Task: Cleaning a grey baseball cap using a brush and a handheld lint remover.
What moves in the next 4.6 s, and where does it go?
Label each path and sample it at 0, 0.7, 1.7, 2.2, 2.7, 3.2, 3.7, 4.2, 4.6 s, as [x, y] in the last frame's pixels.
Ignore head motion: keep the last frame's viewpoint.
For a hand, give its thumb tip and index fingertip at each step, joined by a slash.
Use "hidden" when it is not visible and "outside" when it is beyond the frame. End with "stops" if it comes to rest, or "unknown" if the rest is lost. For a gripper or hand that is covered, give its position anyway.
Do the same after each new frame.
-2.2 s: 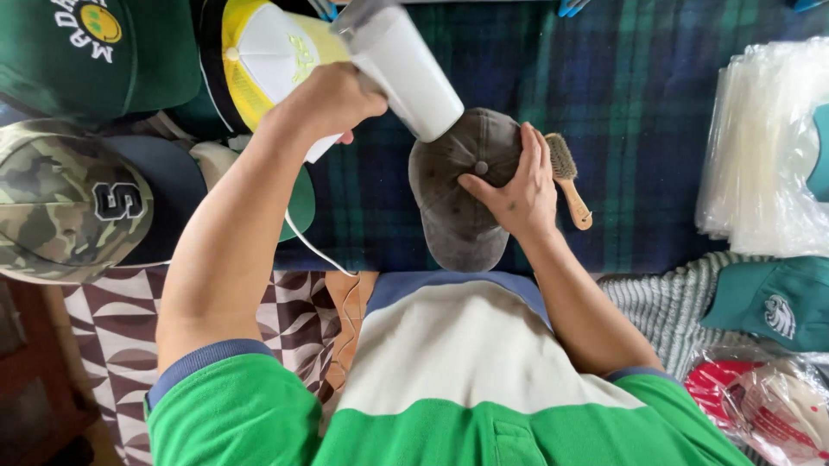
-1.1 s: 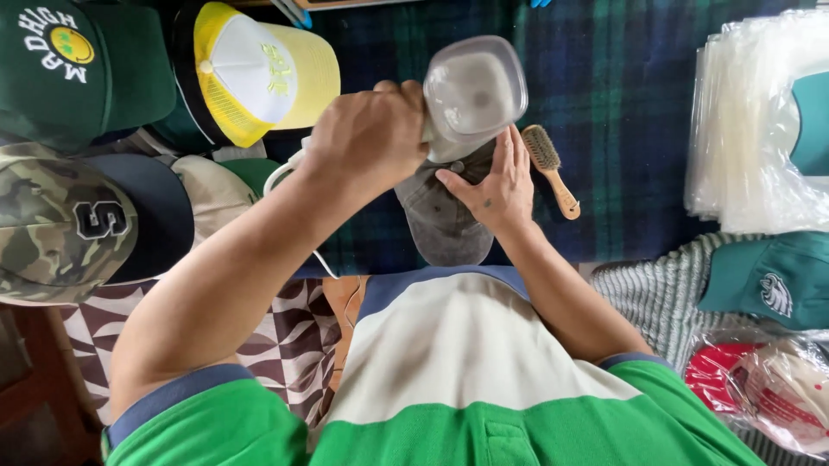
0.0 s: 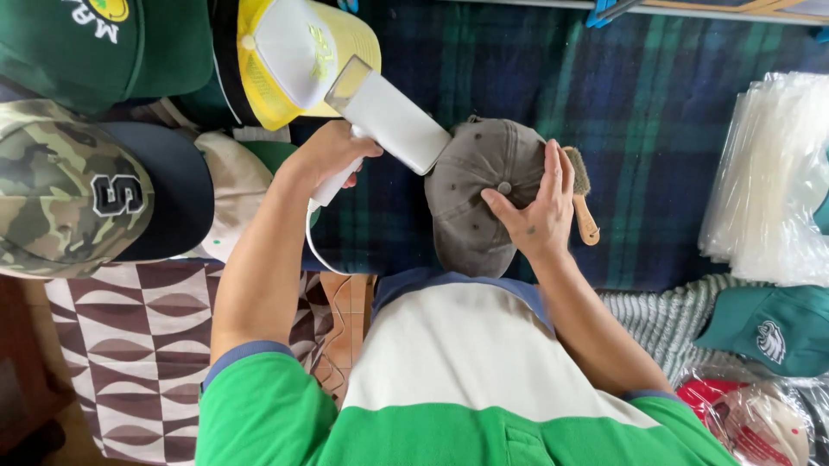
white handheld lint remover: [390, 116] [470, 99] [456, 66] [413, 144] [468, 167] [388, 183] [374, 188] stops
grey baseball cap: [482, 192] [482, 200] [487, 193] [484, 204] [483, 223] [481, 208] [478, 205] stops
left hand: [377, 151]/[365, 151] [439, 145]/[415, 118] [432, 99]/[411, 107] [408, 193]/[382, 170] [447, 212]/[412, 204] [384, 230]/[365, 241] [380, 219]/[376, 217] [381, 227]/[377, 229] [377, 225]/[374, 227]
right hand: [481, 191]/[555, 137] [483, 192]/[551, 142] [485, 194]/[551, 145] [515, 154]/[515, 124] [518, 139]/[521, 112] [494, 161]/[503, 125] [501, 164]/[506, 130] [503, 163]/[509, 129] [515, 164]/[521, 128]

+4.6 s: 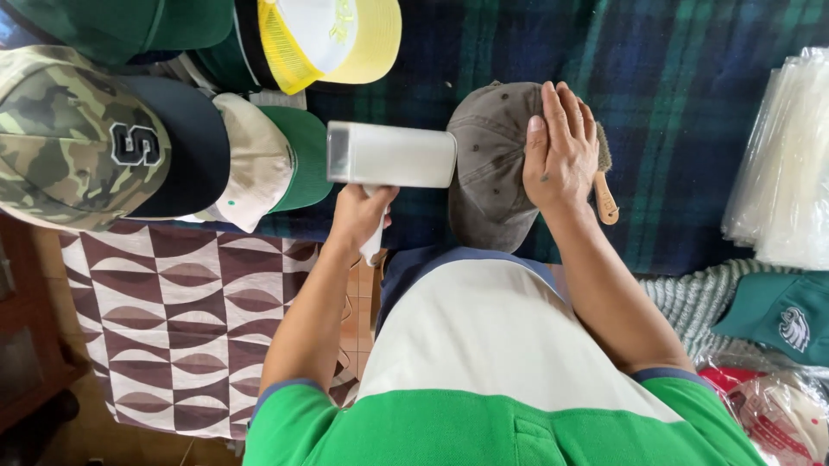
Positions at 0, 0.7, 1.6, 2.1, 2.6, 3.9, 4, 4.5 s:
white handheld lint remover: [391, 155] [522, 105] [391, 154] [382, 150] [511, 108] [508, 166] [517, 144] [442, 241]
grey baseball cap: [499, 163] [503, 180] [504, 158] [503, 161] [506, 189] [509, 206] [508, 202] [504, 166]
left hand: [393, 188]/[390, 191] [470, 151]/[444, 126] [392, 173]/[382, 180] [381, 185]/[371, 198] [466, 153]/[448, 143] [479, 211]/[459, 199] [484, 196]/[462, 173] [437, 239]/[430, 225]
right hand: [540, 122]/[547, 86] [493, 176]/[547, 100] [489, 182]/[552, 94] [496, 173]/[549, 94] [550, 108]/[530, 102] [540, 122]/[546, 87] [535, 125]/[551, 82] [549, 118]/[552, 81]

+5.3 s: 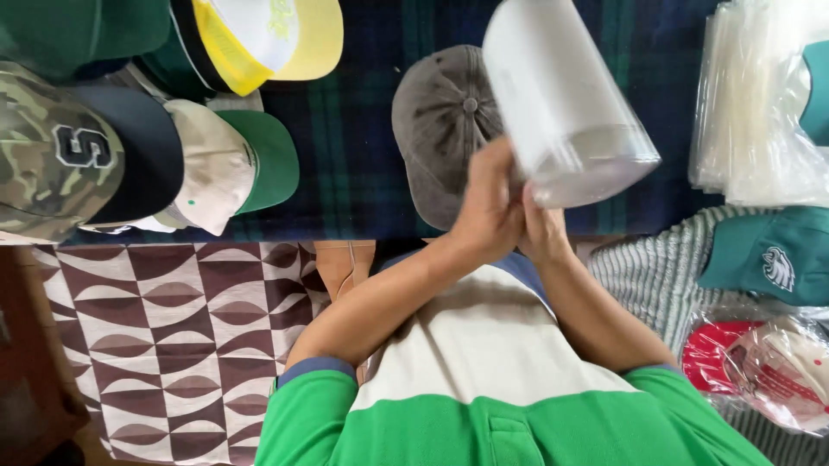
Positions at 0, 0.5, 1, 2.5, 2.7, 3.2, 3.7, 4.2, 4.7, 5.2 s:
white handheld lint remover: [563, 104] [595, 130] [559, 93] [572, 8] [582, 60] [573, 99] [549, 82] outside [577, 117] [584, 144]
left hand: [545, 177]/[549, 136] [443, 183]/[376, 153] [435, 185]/[418, 167] [429, 201]/[423, 183] [407, 173]/[379, 145] [483, 40]/[491, 49] [486, 37]/[493, 52] [478, 24]/[477, 17] [487, 40]/[491, 42] [495, 32]/[488, 53]
right hand: [523, 176]/[502, 192] [585, 178]/[593, 208] [556, 142]/[580, 131] [599, 31]/[600, 49] [598, 86]/[589, 96] [578, 154]/[597, 135] [558, 140]/[575, 112] [567, 49]/[570, 30] [589, 139]/[577, 150] [588, 172]/[575, 166]

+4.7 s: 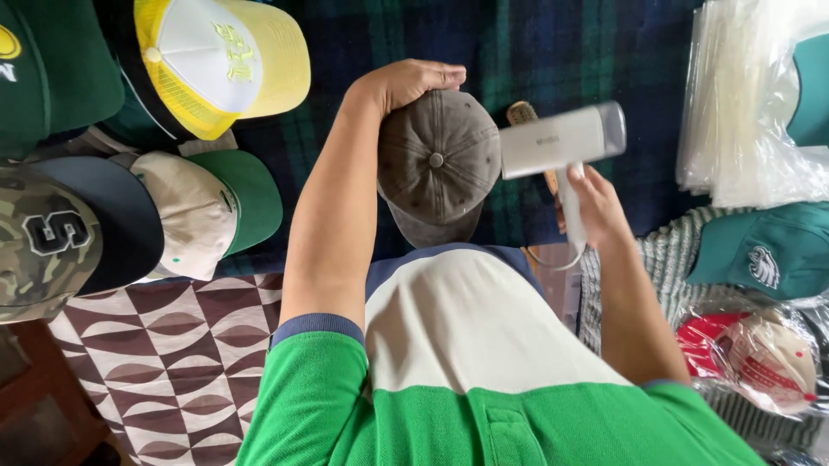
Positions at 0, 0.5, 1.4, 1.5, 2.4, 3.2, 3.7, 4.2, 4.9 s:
white handheld lint remover: [560, 141] [567, 171] [531, 153] [522, 97] [529, 215] [520, 250] [524, 210] [512, 252] [523, 250]
grey baseball cap: [438, 166] [436, 166] [436, 167] [442, 167] [435, 153] stops
left hand: [459, 80]/[465, 73] [465, 76]/[462, 88] [462, 60]/[462, 76] [457, 51]/[452, 67] [413, 222]/[409, 209] [410, 221]/[410, 211] [411, 214]/[409, 203] [414, 219]/[411, 208] [410, 219]/[408, 211]
right hand: [571, 167]/[561, 171] [571, 203]/[559, 191] [532, 209]/[566, 200] [528, 162]/[548, 130] [524, 260]/[554, 249] [511, 246]/[544, 233] [508, 246]/[564, 231] [482, 247]/[518, 225] [481, 253]/[513, 239]

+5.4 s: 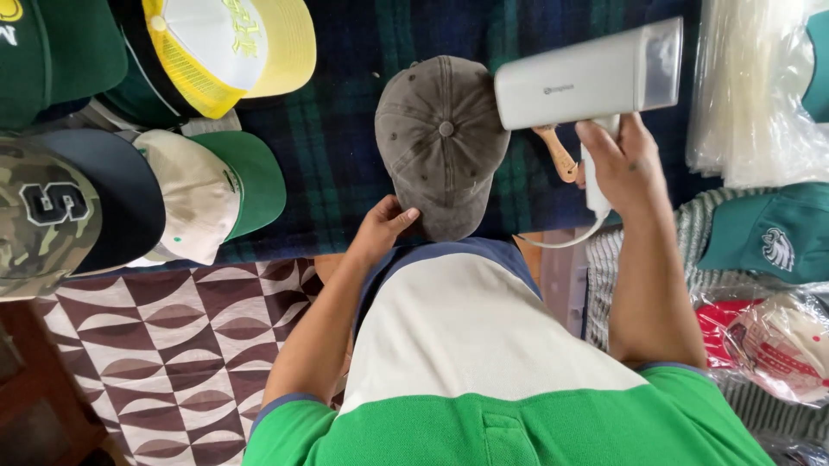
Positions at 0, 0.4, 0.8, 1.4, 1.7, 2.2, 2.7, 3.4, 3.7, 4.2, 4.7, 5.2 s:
white handheld lint remover: [588, 76] [581, 154] [548, 32] [563, 174] [532, 215] [424, 244] [434, 253] [530, 224] [453, 243] [442, 250] [569, 184] [557, 91]
left hand: [418, 210]/[413, 207] [410, 77]/[419, 56] [458, 51]/[475, 68] [408, 57]/[421, 68] [392, 199]/[404, 193] [399, 209]/[408, 208] [400, 209]/[408, 204] [398, 208]/[406, 209] [399, 211]/[404, 213] [400, 207]/[408, 208] [436, 187]/[384, 142] [451, 157]/[414, 87]
right hand: [580, 123]/[592, 118] [572, 186]/[569, 182] [556, 78]/[571, 45] [566, 208]/[572, 208] [524, 238]/[545, 233] [459, 278]/[463, 244] [464, 279]/[466, 242] [537, 257]/[552, 251] [483, 277]/[482, 239] [473, 280]/[480, 245] [547, 229]/[568, 214] [548, 157]/[567, 138]

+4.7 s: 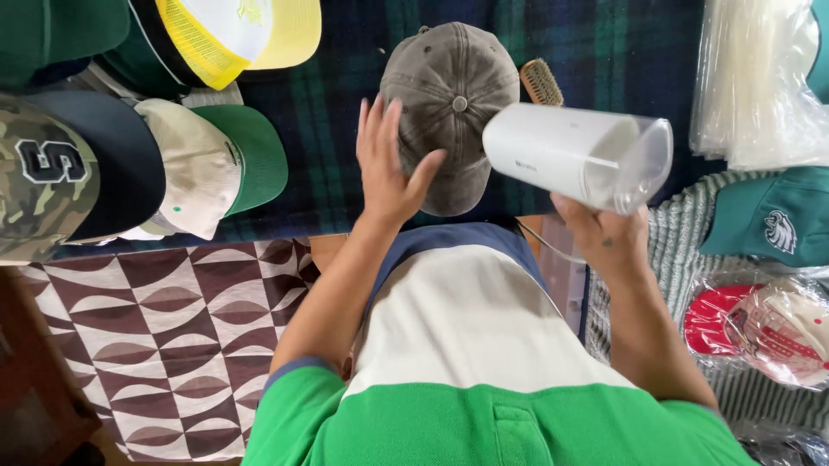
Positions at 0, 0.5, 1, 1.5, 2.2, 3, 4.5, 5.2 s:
white handheld lint remover: [578, 155] [570, 53] outside [569, 75] outside [569, 96] [349, 43] [442, 2]
left hand: [445, 154]/[394, 104] [461, 122]/[425, 50] [437, 30]/[457, 38] [459, 99]/[439, 51] [470, 121]/[415, 61] [436, 31]/[449, 39] [337, 110]/[322, 94] [394, 69]/[381, 26]
right hand: [555, 201]/[576, 186] [560, 120]/[578, 103] [518, 15]/outside [572, 105]/[565, 112] [550, 32]/[561, 3] [567, 152]/[593, 139] [436, 111]/[479, 56] [431, 125]/[528, 49]

